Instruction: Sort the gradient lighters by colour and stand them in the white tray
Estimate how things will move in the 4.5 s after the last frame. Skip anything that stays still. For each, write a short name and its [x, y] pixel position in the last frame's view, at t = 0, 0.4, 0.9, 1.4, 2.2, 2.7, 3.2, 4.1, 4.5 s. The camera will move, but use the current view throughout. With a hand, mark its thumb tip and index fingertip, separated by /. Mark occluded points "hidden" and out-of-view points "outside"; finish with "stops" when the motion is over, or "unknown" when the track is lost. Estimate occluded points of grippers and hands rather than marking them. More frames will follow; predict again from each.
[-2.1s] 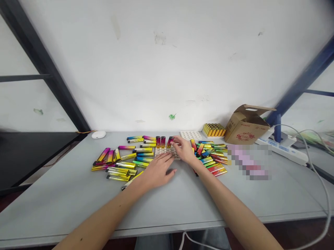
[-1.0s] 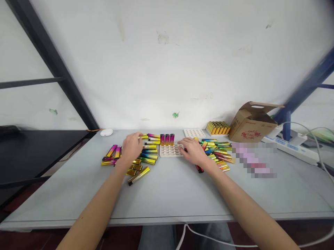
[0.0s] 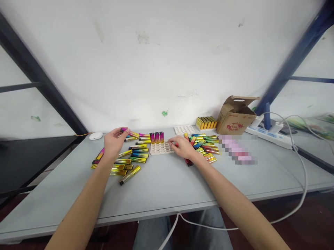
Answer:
magenta-gold gradient lighter: [129, 133] [134, 133] [146, 141] [152, 147] [156, 148] [157, 147] [159, 148] [160, 152] [160, 152]
left hand: [130, 130]/[128, 128] [127, 122]/[134, 124] [143, 131]/[147, 141] [153, 137]/[154, 146] [156, 137]/[159, 146] [162, 142]/[165, 141] [163, 142]/[166, 144] [160, 143]/[163, 147] [159, 141]/[163, 149]

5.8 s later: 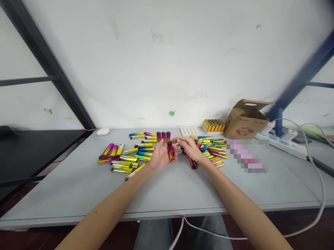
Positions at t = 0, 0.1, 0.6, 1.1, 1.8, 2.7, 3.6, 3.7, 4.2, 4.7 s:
magenta-gold gradient lighter: [171, 151] [170, 150] [182, 131] [174, 137] stops
magenta-gold gradient lighter: [150, 134] [150, 134] [150, 134] [150, 134] [151, 133] [159, 140] [164, 144] [164, 145] [164, 147] [165, 148]
left hand: [164, 138]/[175, 150] [163, 137]/[176, 150] [162, 133]/[172, 142] [147, 130]/[150, 127] [148, 134]/[149, 134] [154, 129]/[163, 137] [160, 133]/[168, 141] [161, 134]/[167, 142] [163, 139]/[165, 146] [164, 141]/[166, 145]
right hand: [177, 140]/[171, 143] [174, 144]/[169, 145] [184, 131]/[182, 129] [176, 138]/[174, 134] [176, 139]/[175, 132] [182, 137]/[180, 131] [179, 141]/[175, 137] stops

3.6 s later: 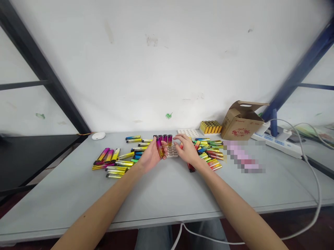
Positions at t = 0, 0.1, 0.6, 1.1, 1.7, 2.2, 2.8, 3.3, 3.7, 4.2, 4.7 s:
magenta-gold gradient lighter: [160, 148] [160, 149] [161, 150] [161, 151] [162, 152] [168, 153] [181, 135] [175, 141] stops
magenta-gold gradient lighter: [103, 154] [103, 154] [103, 154] [103, 154] [103, 154] [103, 154] [103, 154] [103, 154] [103, 154] [109, 145] [113, 138]
left hand: [157, 136]/[165, 145] [158, 137]/[164, 146] [160, 142]/[162, 149] [161, 144]/[162, 149] [160, 141]/[164, 150] [172, 150]/[178, 153] [176, 156]/[182, 161] [160, 140]/[165, 143] [137, 135]/[138, 134] [118, 151]/[116, 142] [117, 139]/[115, 133]
right hand: [176, 144]/[172, 140] [176, 144]/[172, 140] [176, 144]/[171, 142] [176, 144]/[172, 142] [177, 143]/[173, 140] [174, 141]/[169, 142] [184, 132]/[182, 132] [178, 139]/[175, 138] [177, 142]/[175, 135] [177, 142]/[177, 134] [178, 141]/[178, 134]

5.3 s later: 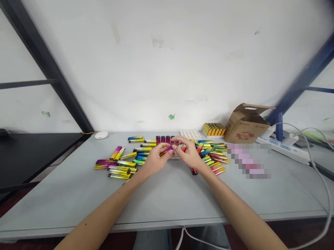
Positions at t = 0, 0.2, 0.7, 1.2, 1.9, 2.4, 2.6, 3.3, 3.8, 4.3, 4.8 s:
left hand: [173, 151]/[172, 147] [175, 153]/[176, 152] [169, 147]/[174, 156] [166, 143]/[171, 150] [162, 140]/[165, 152] [163, 142]/[165, 153] [163, 143]/[164, 153] [163, 145]/[164, 153] stops
right hand: [174, 146]/[171, 143] [173, 147]/[172, 149] [186, 134]/[178, 135] [183, 136]/[177, 139] [185, 135]/[180, 139] [182, 137]/[179, 139] [182, 138]/[179, 139] [181, 139]/[178, 140] stops

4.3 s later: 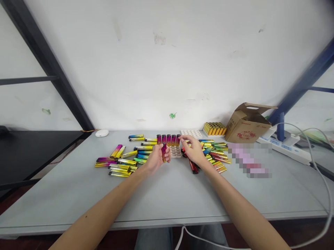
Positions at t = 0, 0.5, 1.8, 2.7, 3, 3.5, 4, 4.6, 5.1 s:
magenta-gold gradient lighter: [164, 153] [165, 152] [154, 136] [157, 141] stops
magenta-gold gradient lighter: [116, 151] [116, 151] [116, 151] [116, 151] [116, 151] [116, 151] [124, 143] [135, 135] [166, 153]
left hand: [164, 145]/[166, 152] [164, 144]/[166, 152] [152, 131]/[154, 131] [162, 144]/[158, 140] [162, 145]/[158, 141] [152, 136]/[152, 135] [124, 146]/[119, 142] [143, 134]/[137, 130] [169, 153]/[169, 144]
right hand: [182, 139]/[178, 139] [182, 139]/[178, 139] [182, 140]/[178, 140] [182, 138]/[176, 142] [181, 139]/[176, 143] [183, 138]/[178, 140] [184, 140]/[180, 141] [183, 141]/[179, 142] [169, 152]/[169, 149]

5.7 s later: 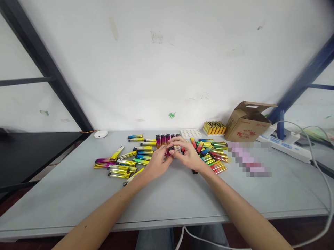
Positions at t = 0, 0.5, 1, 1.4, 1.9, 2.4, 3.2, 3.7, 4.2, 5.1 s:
magenta-gold gradient lighter: [169, 152] [160, 148] [162, 152] [160, 151] [161, 153] [167, 156] [168, 144] [165, 144] [164, 142] [163, 142]
left hand: [174, 154]/[176, 151] [159, 138]/[165, 149] [163, 143]/[165, 152] [161, 143]/[163, 151] [161, 144]/[164, 151] [161, 141]/[171, 158] [142, 134]/[146, 135] [143, 137]/[146, 138] [143, 137]/[146, 138] [146, 142]/[146, 141]
right hand: [171, 152]/[168, 148] [184, 135]/[178, 137] [184, 136]/[179, 141] [185, 136]/[179, 141] [185, 136]/[179, 140] [172, 149]/[171, 148] [172, 142]/[173, 139] [168, 145]/[167, 142] [166, 143]/[167, 146] [189, 137]/[186, 136]

